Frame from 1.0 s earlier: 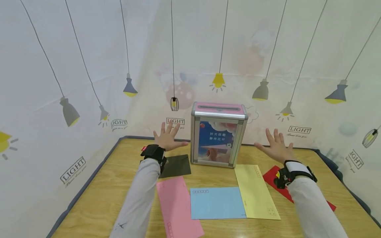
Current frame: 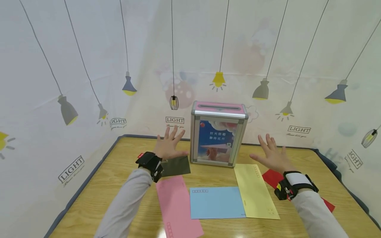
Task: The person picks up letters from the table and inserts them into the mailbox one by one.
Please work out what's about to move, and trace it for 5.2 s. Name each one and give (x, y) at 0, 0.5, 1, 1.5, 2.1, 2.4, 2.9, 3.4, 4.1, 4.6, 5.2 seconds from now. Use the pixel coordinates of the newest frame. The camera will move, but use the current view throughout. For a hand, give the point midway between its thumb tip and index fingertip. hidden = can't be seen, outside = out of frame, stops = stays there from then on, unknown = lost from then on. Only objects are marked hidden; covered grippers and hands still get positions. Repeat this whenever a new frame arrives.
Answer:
left hand: (187, 140) (188, 149) (193, 154) (199, 162) (205, 171) (207, 175) (210, 183) (208, 186) unknown
right hand: (253, 144) (248, 149) (241, 157) (234, 163) unknown

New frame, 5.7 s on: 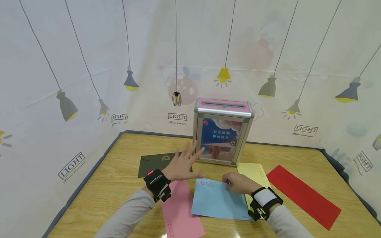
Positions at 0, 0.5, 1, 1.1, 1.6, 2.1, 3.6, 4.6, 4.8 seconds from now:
light blue envelope: (221, 200) (222, 193) (221, 189) (220, 187) (218, 179) (219, 170) (224, 151) (228, 129) (232, 117)
left hand: (203, 159) (201, 142) (201, 126) (201, 124) (201, 116) (202, 111) unknown
right hand: (223, 183) (226, 178) (226, 174) (227, 173) (229, 171) (232, 166) (235, 154) (238, 135) (242, 125)

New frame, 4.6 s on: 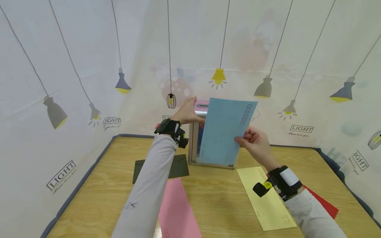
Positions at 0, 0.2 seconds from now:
light blue envelope: (225, 133) (228, 120)
right hand: (235, 138) (239, 128)

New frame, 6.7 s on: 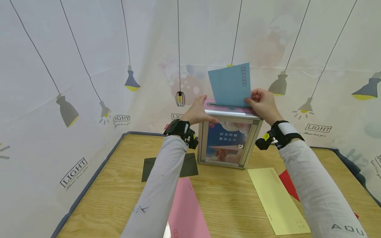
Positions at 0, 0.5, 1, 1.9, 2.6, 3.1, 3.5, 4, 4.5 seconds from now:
left hand: (211, 108) (212, 108) (211, 108) (212, 109) (212, 108) (206, 110) (203, 116) (194, 127) unknown
right hand: (244, 100) (243, 102) (242, 102) (241, 101) (239, 105) (237, 111) (235, 120) (225, 134) (209, 153)

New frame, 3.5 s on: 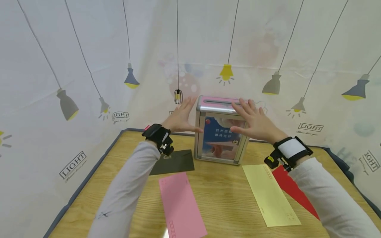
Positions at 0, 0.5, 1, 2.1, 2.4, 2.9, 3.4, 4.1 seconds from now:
dark green envelope: (169, 163) (169, 163) (169, 163) (169, 163) (169, 163) (169, 163) (169, 163) (171, 149)
left hand: (200, 114) (191, 124) unknown
right hand: (230, 116) (220, 130) (205, 148) unknown

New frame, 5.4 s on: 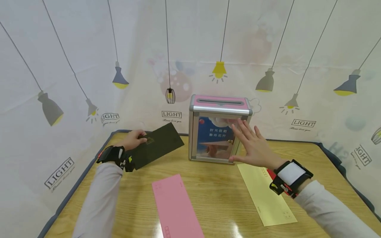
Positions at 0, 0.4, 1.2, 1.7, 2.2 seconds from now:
dark green envelope: (154, 145) (152, 137) (160, 117) (173, 117) (188, 114)
left hand: (149, 138) (145, 133) (148, 121) (162, 121) (176, 118)

